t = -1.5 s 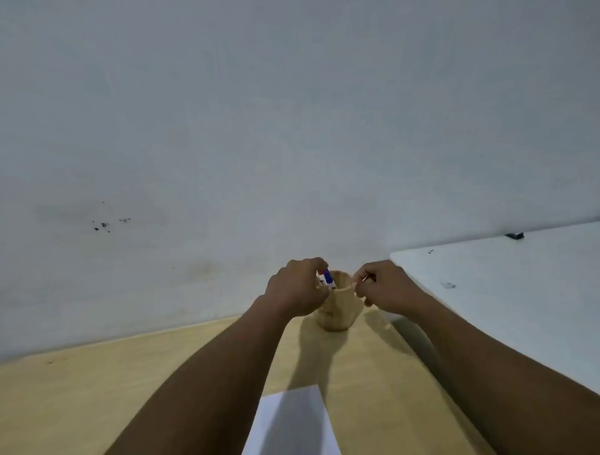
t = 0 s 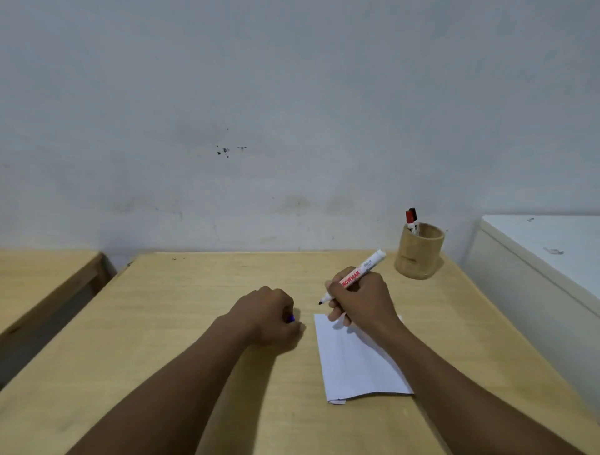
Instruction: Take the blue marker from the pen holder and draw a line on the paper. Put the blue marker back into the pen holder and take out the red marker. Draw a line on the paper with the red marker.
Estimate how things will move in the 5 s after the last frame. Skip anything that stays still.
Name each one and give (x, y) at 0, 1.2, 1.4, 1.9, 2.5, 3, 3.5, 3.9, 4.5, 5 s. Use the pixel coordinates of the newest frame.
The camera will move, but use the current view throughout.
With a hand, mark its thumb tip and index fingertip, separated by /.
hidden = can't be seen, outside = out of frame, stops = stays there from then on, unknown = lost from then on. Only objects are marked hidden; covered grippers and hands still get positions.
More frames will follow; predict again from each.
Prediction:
blue marker: (352, 277) (379, 273) (390, 244) (419, 222) (419, 216) (412, 227) stops
red marker: (411, 222) (411, 222) (411, 222) (411, 222) hidden hidden (408, 188) (361, 216) (363, 292) (352, 304)
blue marker cap: (291, 318) (309, 264) (313, 254) (377, 226) (398, 223) (410, 222) stops
red marker cap: (409, 217) (409, 217) (409, 217) (409, 217) hidden hidden (400, 178) (328, 218) (310, 273) (297, 315)
left hand: (302, 324)/(282, 323) (301, 307)/(290, 312) (314, 246)/(314, 261) (379, 216)/(379, 232) (413, 194)/(403, 204) (415, 208)/(408, 216) (399, 160)/(394, 178) (321, 201)/(316, 230) (302, 309)/(286, 313) (322, 331)/(296, 313)
right hand: (330, 284)/(332, 291) (351, 269)/(352, 277) (364, 243)/(362, 246) (395, 219)/(390, 222) (465, 212)/(464, 227) (442, 230)/(441, 238) (403, 191)/(383, 222) (348, 207)/(345, 219) (334, 294)/(345, 298) (328, 305)/(333, 312)

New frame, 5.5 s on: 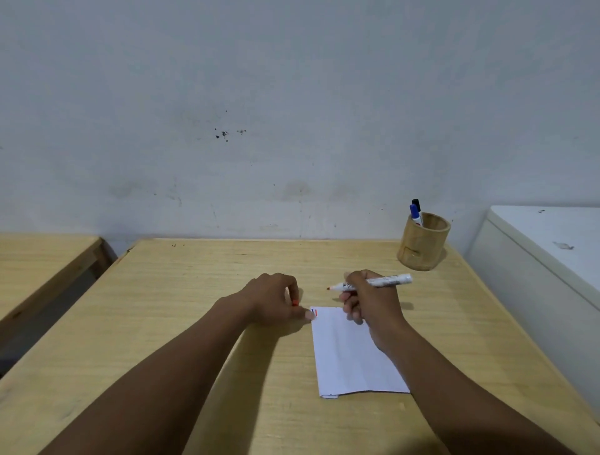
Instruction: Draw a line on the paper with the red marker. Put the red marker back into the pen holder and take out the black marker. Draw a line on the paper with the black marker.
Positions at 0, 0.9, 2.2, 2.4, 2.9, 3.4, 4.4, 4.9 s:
red marker: (370, 283) (440, 208) (432, 212) (440, 212) stops
black marker: (417, 206) (417, 206) hidden hidden (420, 179) (365, 208) (355, 293) (362, 285)
red marker cap: (295, 303) (395, 207) (432, 207) (442, 205) stops
black marker cap: (416, 204) (416, 204) hidden hidden hidden (316, 207) (292, 303) (292, 302)
left hand: (315, 316)/(294, 304) (384, 208)/(390, 213) (430, 193)/(427, 199) (407, 203)/(423, 207) (408, 150)/(404, 155) (314, 196)/(314, 215) (322, 331)/(299, 298) (318, 325)/(297, 300)
right hand: (346, 277)/(346, 285) (412, 202)/(406, 205) (463, 202)/(453, 219) (456, 203)/(448, 220) (439, 175)/(420, 206) (356, 196)/(346, 205) (325, 296)/(333, 302) (337, 282)/(340, 292)

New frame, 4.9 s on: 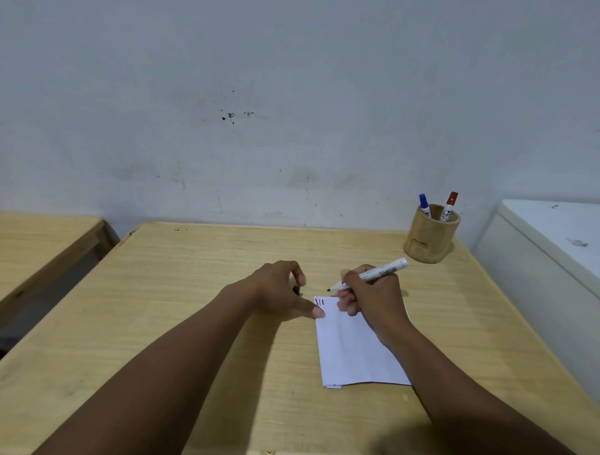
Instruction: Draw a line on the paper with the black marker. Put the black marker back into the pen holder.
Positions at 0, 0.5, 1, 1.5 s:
black marker: (368, 276) (435, 202) (462, 188) (461, 184)
black marker cap: (296, 290) (347, 204) (407, 195) (417, 185)
left hand: (322, 315)/(302, 288) (341, 203)/(343, 209) (405, 188)/(403, 197) (416, 179)/(412, 189)
right hand: (343, 272)/(346, 282) (405, 190)/(405, 204) (428, 175)/(427, 190) (432, 168)/(426, 183)

